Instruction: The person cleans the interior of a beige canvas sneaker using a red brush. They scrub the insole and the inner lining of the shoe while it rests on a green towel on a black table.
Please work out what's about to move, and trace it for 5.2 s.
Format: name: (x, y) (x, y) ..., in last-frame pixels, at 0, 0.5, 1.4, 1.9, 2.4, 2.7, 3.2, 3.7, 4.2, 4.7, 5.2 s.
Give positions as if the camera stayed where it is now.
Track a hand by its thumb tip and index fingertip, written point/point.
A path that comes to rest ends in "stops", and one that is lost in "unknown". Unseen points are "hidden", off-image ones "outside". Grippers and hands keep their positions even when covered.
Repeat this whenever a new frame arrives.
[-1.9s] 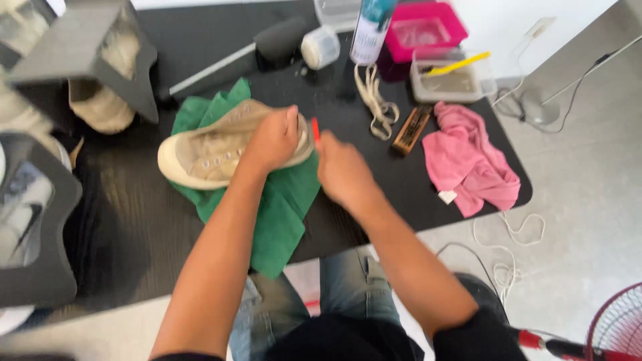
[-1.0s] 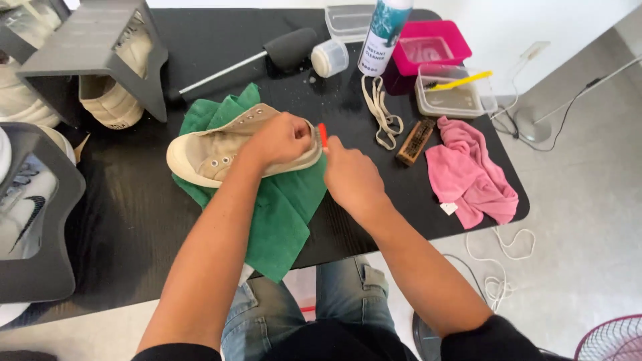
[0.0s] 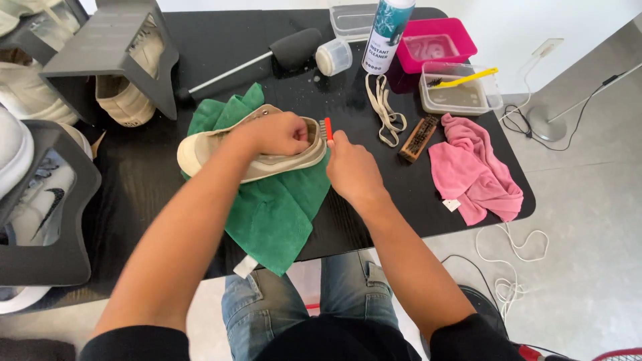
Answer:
red brush: (330, 136) (330, 140) (327, 134) (329, 141) (323, 124) (323, 128) (325, 129) (332, 141) (330, 142) (322, 123) (327, 139)
left hand: (307, 148)/(301, 147) (316, 134)/(303, 147) (313, 135)/(301, 144) (315, 137)/(300, 147) (317, 140)/(301, 144) (316, 142)/(302, 145) (315, 146)/(303, 146) (314, 153)/(302, 150) (313, 148)/(300, 146) (310, 151)/(298, 148) (309, 151)/(296, 149)
right hand: (333, 144)/(335, 158) (334, 148)/(334, 159) (332, 139)/(337, 148) (339, 152)/(339, 156) (328, 132)/(332, 144) (336, 139)/(331, 140) (329, 135)/(331, 141) (343, 150)/(341, 154) (341, 151)/(339, 160) (332, 130)/(333, 140) (338, 144)/(338, 155)

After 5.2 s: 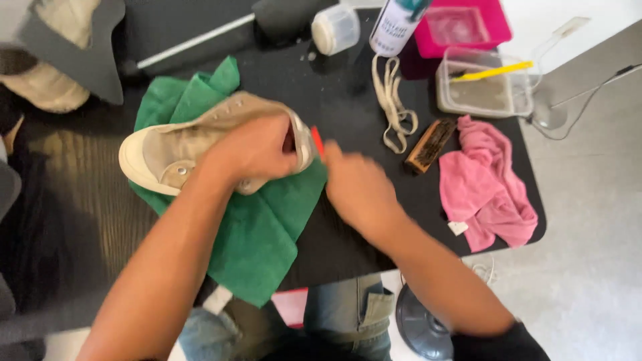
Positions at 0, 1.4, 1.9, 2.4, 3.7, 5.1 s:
beige canvas sneaker: (216, 146) (216, 144) (235, 143) (239, 143) (229, 139) (230, 140)
red brush: (320, 148) (346, 175) (343, 151) (313, 136) (304, 102) (273, 63)
left hand: (296, 160)/(280, 155) (296, 150)/(277, 156) (288, 99)/(276, 110) (284, 109)/(282, 103) (281, 117)/(267, 94) (273, 120)/(274, 105)
right hand: (333, 158)/(332, 168) (351, 158)/(333, 169) (347, 127)/(344, 121) (313, 108)/(306, 135) (297, 82)/(300, 112) (280, 62)/(293, 94)

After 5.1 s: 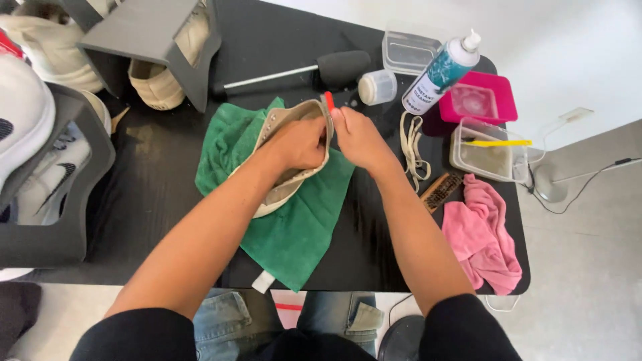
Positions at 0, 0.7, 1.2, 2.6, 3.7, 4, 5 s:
beige canvas sneaker: (282, 157) (281, 159) (282, 158) (289, 160) (290, 192) (291, 198) (259, 154)
red brush: (332, 108) (328, 108) (328, 109) (344, 118) (372, 207) (372, 215) (322, 236)
left hand: (320, 149)/(321, 138) (321, 153)/(320, 145) (325, 153)/(319, 151) (326, 160)/(325, 151) (302, 229)/(309, 218) (304, 181)/(322, 193) (296, 188)/(294, 200)
right hand: (338, 109)/(341, 133) (332, 112)/(343, 132) (330, 113)/(342, 132) (352, 119)/(360, 145) (381, 211)/(364, 232) (380, 222)/(368, 238) (321, 226)/(319, 247)

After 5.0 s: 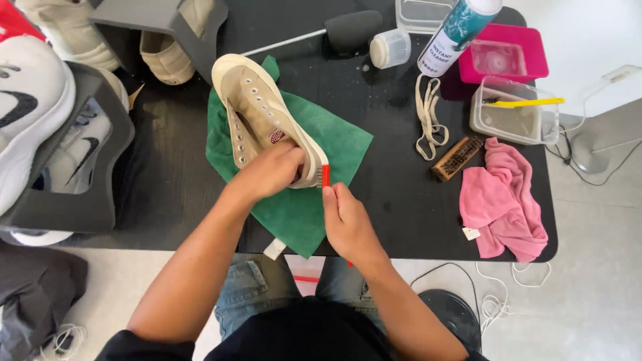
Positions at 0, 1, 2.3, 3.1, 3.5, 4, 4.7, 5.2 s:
beige canvas sneaker: (266, 120) (265, 105) (270, 99) (267, 97) stops
red brush: (331, 201) (333, 173) (339, 167) (335, 162) (336, 156) (335, 168) (340, 150) (337, 157)
green towel: (291, 165) (282, 156) (282, 155) (281, 148) stops
left hand: (305, 153)/(303, 167) (312, 116)/(304, 151) (299, 118)/(296, 124) (326, 122)/(302, 119) (326, 118)/(298, 118) (328, 122)/(299, 118) (329, 124)/(300, 119) (330, 116)/(297, 116)
right hand: (329, 190)/(329, 212) (325, 146)/(325, 166) (336, 142)/(326, 162) (337, 136)/(323, 157) (339, 127)/(328, 147) (335, 139)/(321, 163) (342, 121)/(330, 143) (339, 129)/(330, 149)

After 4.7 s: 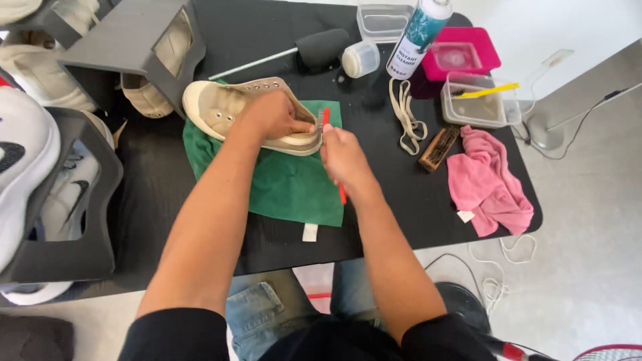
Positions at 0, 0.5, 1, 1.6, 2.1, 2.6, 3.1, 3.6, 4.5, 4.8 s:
beige canvas sneaker: (252, 116) (249, 116) (254, 113) (267, 121) (277, 169) (280, 169) (270, 164) (270, 157) (255, 160) (262, 160)
red brush: (332, 154) (330, 162) (444, 118) (484, 105) (497, 97) (507, 73) (450, 52) (487, 69) (313, 169) (311, 160)
green towel: (275, 164) (275, 164) (275, 164) (275, 164) (272, 152) (273, 148) (273, 148) (273, 148) (266, 150) (261, 145)
left hand: (316, 133)/(287, 133) (316, 126)/(284, 131) (314, 126)/(279, 125) (251, 124)/(244, 127) (280, 147)/(258, 159) (301, 173)/(303, 173) (303, 185)/(297, 158) (308, 160)/(311, 155) (271, 135)/(270, 148) (296, 137)/(275, 148)
right hand: (329, 127)/(321, 150) (327, 135)/(321, 155) (440, 127)/(430, 141) (485, 106)/(484, 114) (497, 97)/(496, 104) (509, 75)/(513, 81) (447, 49)/(453, 56) (487, 51)/(485, 56) (307, 147)/(306, 154) (311, 133)/(301, 151)

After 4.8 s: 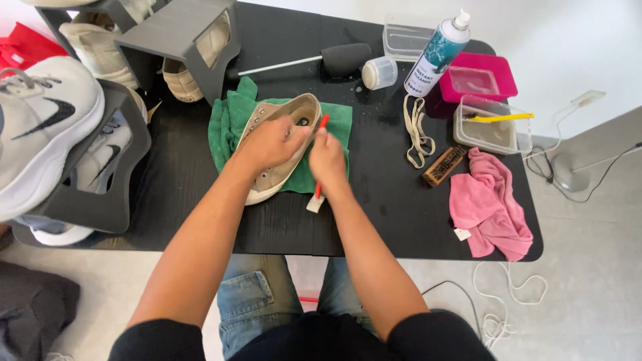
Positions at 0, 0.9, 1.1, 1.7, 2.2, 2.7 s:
red brush: (320, 155) (311, 146) (318, 144) (318, 142) (311, 164) (299, 131)
left hand: (308, 131)/(289, 140) (291, 122)/(284, 133) (292, 123)/(285, 134) (292, 121)/(284, 136) (292, 117)/(286, 134) (289, 131)/(280, 128)
right hand: (323, 130)/(312, 147) (302, 126)/(303, 139) (314, 125)/(314, 137) (310, 117)/(310, 134) (301, 136)/(300, 154) (295, 133)/(305, 149)

